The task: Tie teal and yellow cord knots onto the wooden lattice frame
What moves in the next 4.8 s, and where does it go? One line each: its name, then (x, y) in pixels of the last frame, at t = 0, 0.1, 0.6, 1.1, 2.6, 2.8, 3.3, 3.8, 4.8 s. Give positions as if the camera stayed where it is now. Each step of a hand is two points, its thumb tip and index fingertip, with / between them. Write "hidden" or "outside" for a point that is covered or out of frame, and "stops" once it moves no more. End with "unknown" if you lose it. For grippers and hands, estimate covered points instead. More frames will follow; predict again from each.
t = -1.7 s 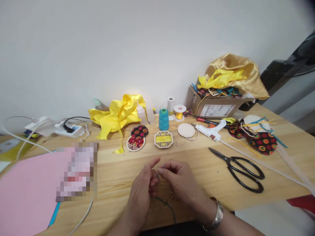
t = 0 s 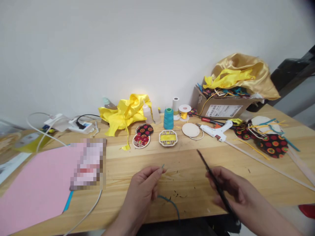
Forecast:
black scissors: (220, 191) (215, 195) (200, 201) (196, 196) hidden (246, 167) (244, 162) stops
teal cord: (165, 199) (164, 198) (164, 197) (166, 197) (163, 196) (163, 196) (169, 199) (172, 202) (159, 188)
left hand: (163, 168)/(165, 172) (163, 167)/(165, 171) (161, 167)/(163, 170) (165, 170)/(168, 172) (145, 156)/(160, 161) (143, 156)/(162, 161) (154, 164)/(174, 171) (171, 178)/(176, 182) (156, 160)/(158, 165)
right hand: (215, 196)/(209, 188) (216, 210)/(204, 194) (195, 213)/(201, 213) (182, 197)/(195, 204) unknown

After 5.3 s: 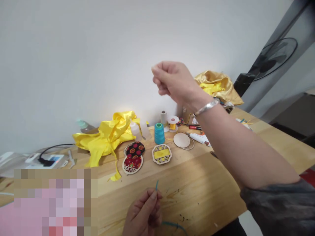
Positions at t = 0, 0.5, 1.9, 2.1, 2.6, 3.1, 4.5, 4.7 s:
teal cord: (166, 223) hidden (176, 224) (174, 224) (172, 222) stops

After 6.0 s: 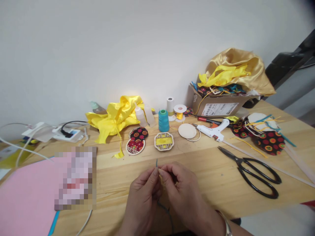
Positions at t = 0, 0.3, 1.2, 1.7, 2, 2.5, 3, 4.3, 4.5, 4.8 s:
teal cord: (161, 205) (161, 205) (160, 201) (161, 206) (163, 208) (162, 207) (162, 207) (166, 210) stops
left hand: (161, 170)/(164, 167) (161, 170)/(163, 167) (160, 168)/(163, 163) (160, 169)/(163, 165) (165, 171)/(167, 175) (161, 168)/(164, 166) (162, 171)/(165, 169) (166, 174)/(170, 181) (169, 177)/(172, 185) (171, 179)/(175, 182)
right hand: (162, 171)/(159, 174) (163, 174)/(156, 174) (166, 185)/(156, 174) (167, 170)/(161, 169) (164, 167)/(160, 160) (170, 164)/(166, 157) (167, 167)/(167, 173) (167, 170)/(162, 172) (166, 175)/(165, 176) (170, 172)/(171, 177)

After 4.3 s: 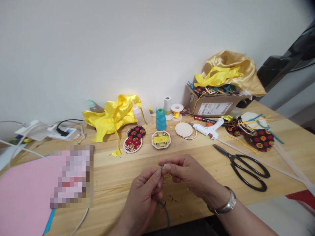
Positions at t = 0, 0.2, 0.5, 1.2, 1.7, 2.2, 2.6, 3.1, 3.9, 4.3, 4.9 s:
teal cord: (161, 203) (162, 204) (163, 204) (164, 150) (166, 163) (167, 188) (166, 191) (168, 197) (160, 173) (157, 175) (152, 178)
left hand: (163, 170)/(166, 176) (165, 173)/(168, 181) (167, 175)/(171, 178) (141, 163)/(132, 149) (165, 173)/(175, 185) (161, 166)/(165, 172) (155, 162)/(159, 163) (163, 165)/(166, 171) (160, 164)/(160, 171) unknown
right hand: (163, 165)/(159, 168) (162, 171)/(161, 172) (166, 168)/(167, 173) (184, 140)/(185, 148) (173, 188)/(172, 197) (181, 222)/(183, 228) (186, 223)/(191, 234) (179, 162)/(184, 175) (157, 155)/(159, 160) (150, 110)/(152, 115) (192, 109)/(197, 117)

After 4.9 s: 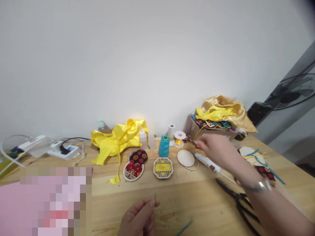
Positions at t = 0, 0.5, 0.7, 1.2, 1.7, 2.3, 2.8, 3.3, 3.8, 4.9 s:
black scissors: (240, 200) (240, 202) (228, 210) (201, 234) (193, 225) (227, 217) (248, 213) stops
teal cord: (157, 216) outside outside outside outside outside outside outside outside outside
left hand: (157, 197)/(159, 204) (163, 195)/(165, 198) (161, 196)/(164, 198) (159, 200)/(161, 200) (166, 206)/(171, 200) (151, 193)/(158, 192) (149, 191)/(164, 188) (166, 208)/(172, 207) (168, 215)/(168, 226) (152, 203)/(152, 209)
right hand: (198, 141)/(202, 149) (250, 211)/(243, 200) (225, 218)/(221, 210) outside outside (229, 227)/(232, 227) (196, 209)/(191, 197) (169, 207)/(171, 217) (168, 203)/(171, 211) (166, 174)/(167, 180)

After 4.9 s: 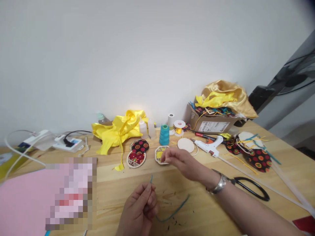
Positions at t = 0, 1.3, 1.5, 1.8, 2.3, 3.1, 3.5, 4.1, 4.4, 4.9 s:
teal cord: (165, 220) (170, 225) (164, 222) (162, 213) (165, 211) (165, 210) (164, 210) (158, 178) (166, 209) (174, 206)
left hand: (153, 185)/(154, 190) (157, 188)/(158, 190) (155, 183)/(156, 185) (154, 179)/(157, 180) (162, 182)/(166, 181) (165, 181)/(167, 180) (164, 181)/(168, 182) (162, 182)/(166, 184) (163, 182)/(168, 186) (170, 189)/(176, 197)

